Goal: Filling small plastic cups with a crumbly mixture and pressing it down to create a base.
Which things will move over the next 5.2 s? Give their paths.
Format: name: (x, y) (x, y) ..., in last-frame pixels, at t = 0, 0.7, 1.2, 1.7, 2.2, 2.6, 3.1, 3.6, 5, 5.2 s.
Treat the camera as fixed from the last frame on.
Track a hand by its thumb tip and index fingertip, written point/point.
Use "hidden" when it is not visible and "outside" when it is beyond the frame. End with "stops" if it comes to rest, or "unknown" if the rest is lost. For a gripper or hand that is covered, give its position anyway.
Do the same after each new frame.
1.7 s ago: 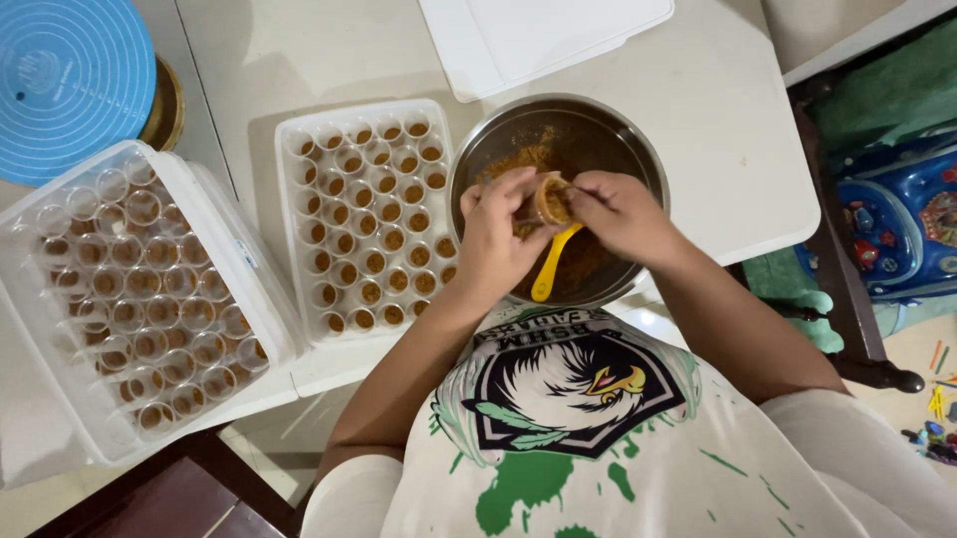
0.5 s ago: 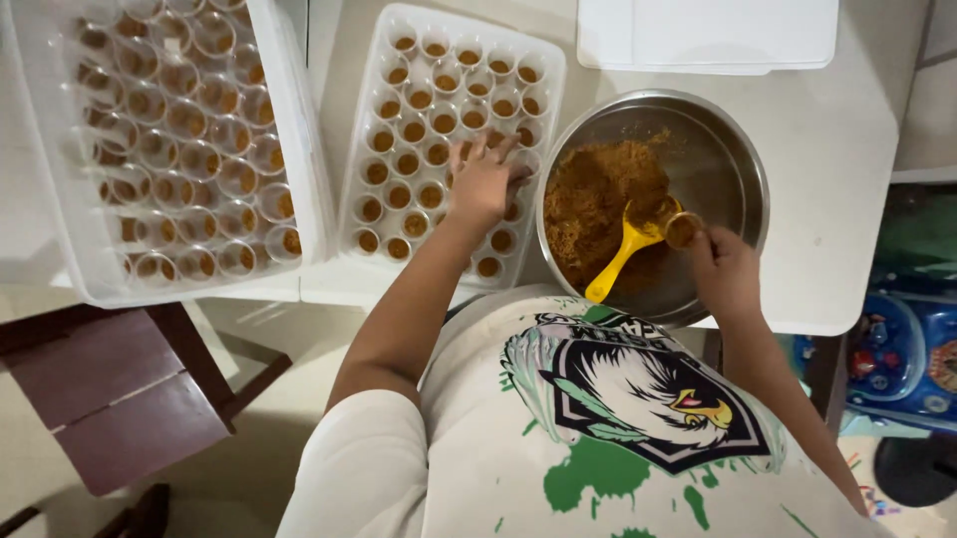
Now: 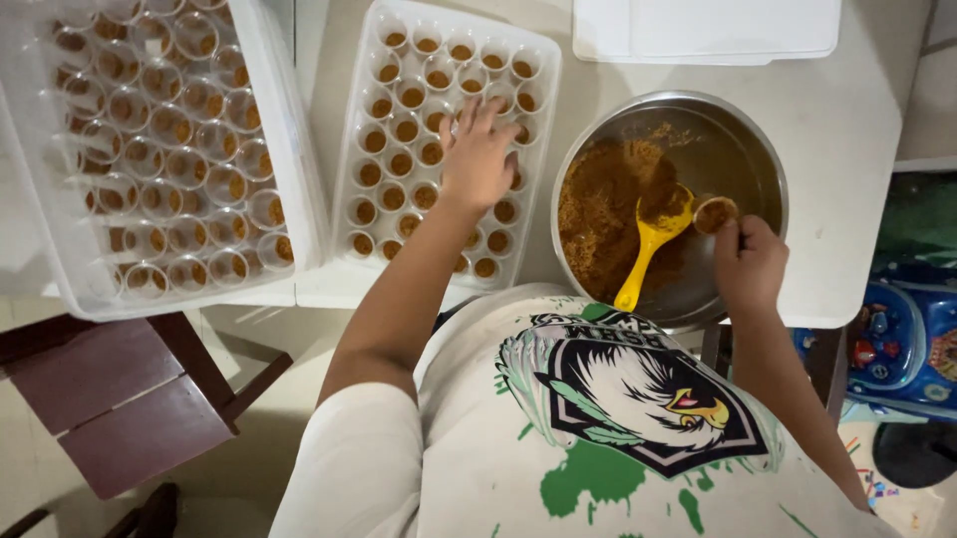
crumb-coated plastic cup: (713, 217) (708, 197) (733, 182) (730, 190) (725, 194) (724, 186) (783, 175) (766, 184) (672, 215) (656, 225)
small clear plastic cup: (520, 133) (573, 155) (690, 217) (708, 226) (698, 226) (700, 223) (693, 207) (700, 215) (670, 215) (652, 225)
left hand: (512, 162)/(520, 144) (575, 164)/(566, 152) (687, 244)/(704, 142) (705, 261)/(725, 129) (693, 257)/(714, 128) (696, 256)/(712, 124) (697, 232)/(711, 126) (699, 245)/(706, 125) (663, 243)/(720, 162) (651, 249)/(706, 151)
right hand: (732, 221)/(733, 239) (731, 205)/(729, 210) (759, 209)/(760, 220) (743, 216)/(752, 224) (737, 216)/(746, 225) (737, 208)/(745, 220) (806, 200)/(789, 230) (783, 205)/(782, 232) (685, 222)/(687, 231) (676, 231)/(679, 239)

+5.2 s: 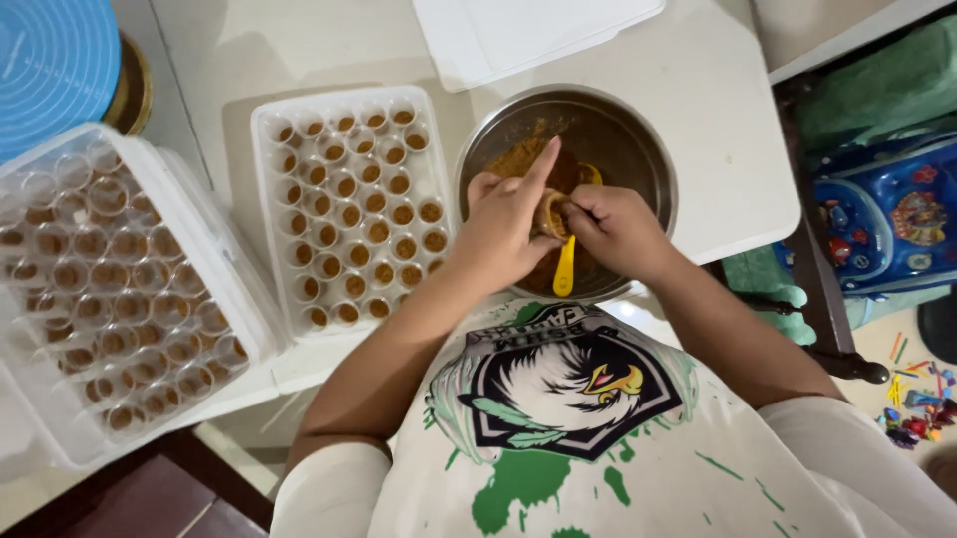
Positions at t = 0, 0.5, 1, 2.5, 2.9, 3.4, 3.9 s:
crumb-coated plastic cup: (550, 214) (568, 201) (611, 191) (608, 188) (591, 169) stops
small clear plastic cup: (529, 218) (505, 203) (431, 165) (434, 173) stops
small clear plastic cup: (398, 184) (398, 184) hidden (402, 173) (525, 198) (570, 213) (573, 216)
left hand: (552, 237)/(548, 139) (532, 228)/(506, 156) (456, 173)/(434, 136) (408, 180)/(397, 173) (544, 217)/(510, 148) (584, 238)/(556, 153) (586, 240)/(563, 161)
right hand: (569, 213)/(576, 219) (594, 204)/(594, 221) (634, 190)/(633, 212) (628, 190)/(628, 210) (609, 181)/(618, 189) (606, 192)/(620, 199) (608, 191)/(626, 201)

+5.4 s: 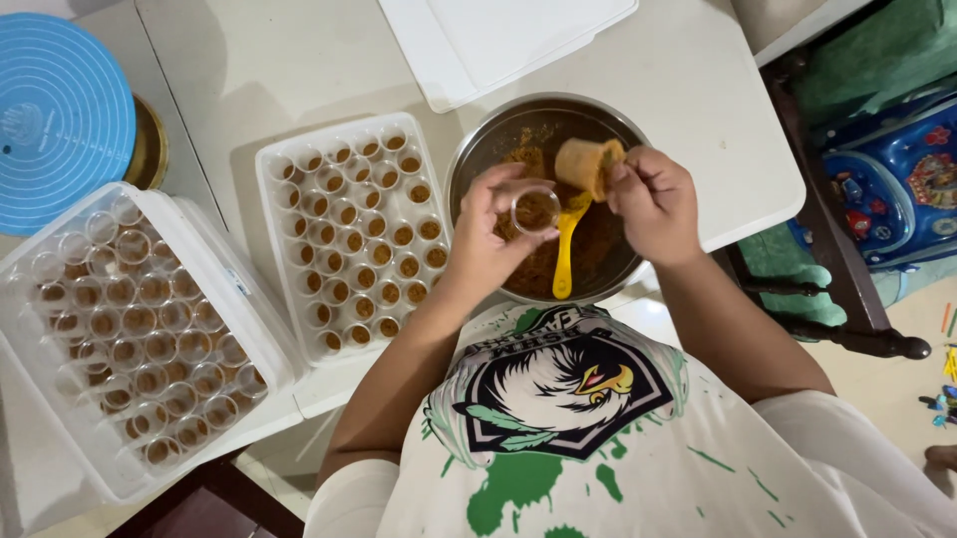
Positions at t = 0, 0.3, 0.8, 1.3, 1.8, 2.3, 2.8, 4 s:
crumb-coated plastic cup: (588, 166) (552, 211) (542, 220) (540, 217) (579, 202) (621, 187) (617, 204) (619, 203)
small clear plastic cup: (532, 209) (523, 213) (515, 228) (516, 226) (520, 226) (372, 212) (391, 227) (400, 213)
left hand: (560, 235)/(523, 168) (556, 238)/(527, 164) (543, 238)/(540, 176) (531, 231)/(531, 183) (542, 242)/(522, 187) (417, 205)/(416, 204) (421, 216)/(412, 203) (379, 227)/(373, 210)
right hand: (626, 167)/(625, 189) (576, 208)/(581, 222) (558, 218)/(565, 220) (554, 214)/(558, 222) (603, 204)/(599, 217) (646, 182)/(644, 200) (639, 198)/(638, 218) (636, 201)/(634, 216)

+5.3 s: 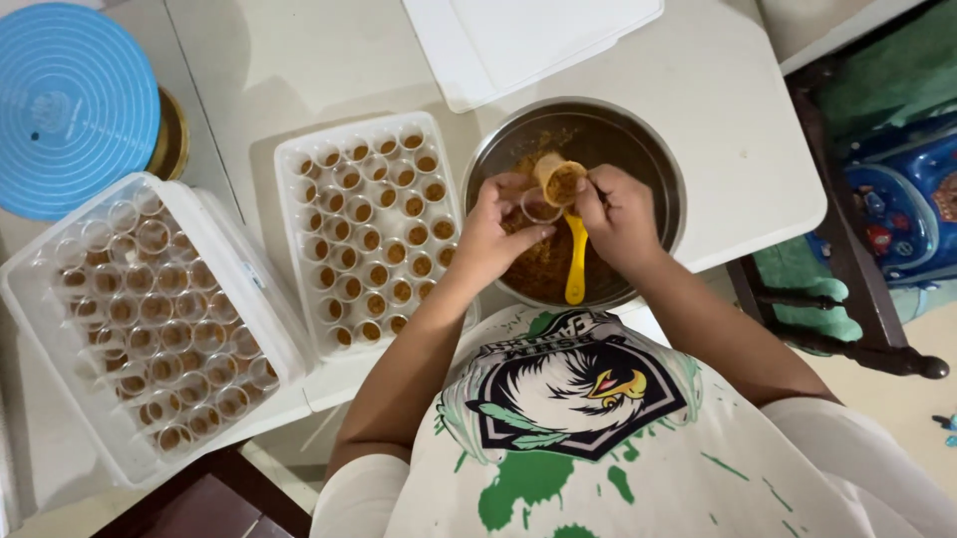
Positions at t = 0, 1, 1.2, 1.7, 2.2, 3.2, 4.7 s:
crumb-coated plastic cup: (561, 179) (578, 178) (579, 177) (578, 179) (605, 155) (571, 199) (611, 149)
small clear plastic cup: (538, 205) (564, 226) (562, 224) (565, 225) (551, 222) (533, 213) (494, 219)
left hand: (549, 229)/(522, 186) (575, 250)/(565, 201) (572, 250)/(567, 203) (581, 251)/(573, 202) (559, 238)/(552, 199) (549, 229)/(534, 192) (516, 234)/(501, 197)
right hand: (581, 186)/(582, 201) (602, 193)/(609, 198) (598, 193)/(608, 196) (599, 193)/(611, 200) (635, 165)/(639, 190) (608, 192)/(608, 211) (640, 156)/(635, 176)

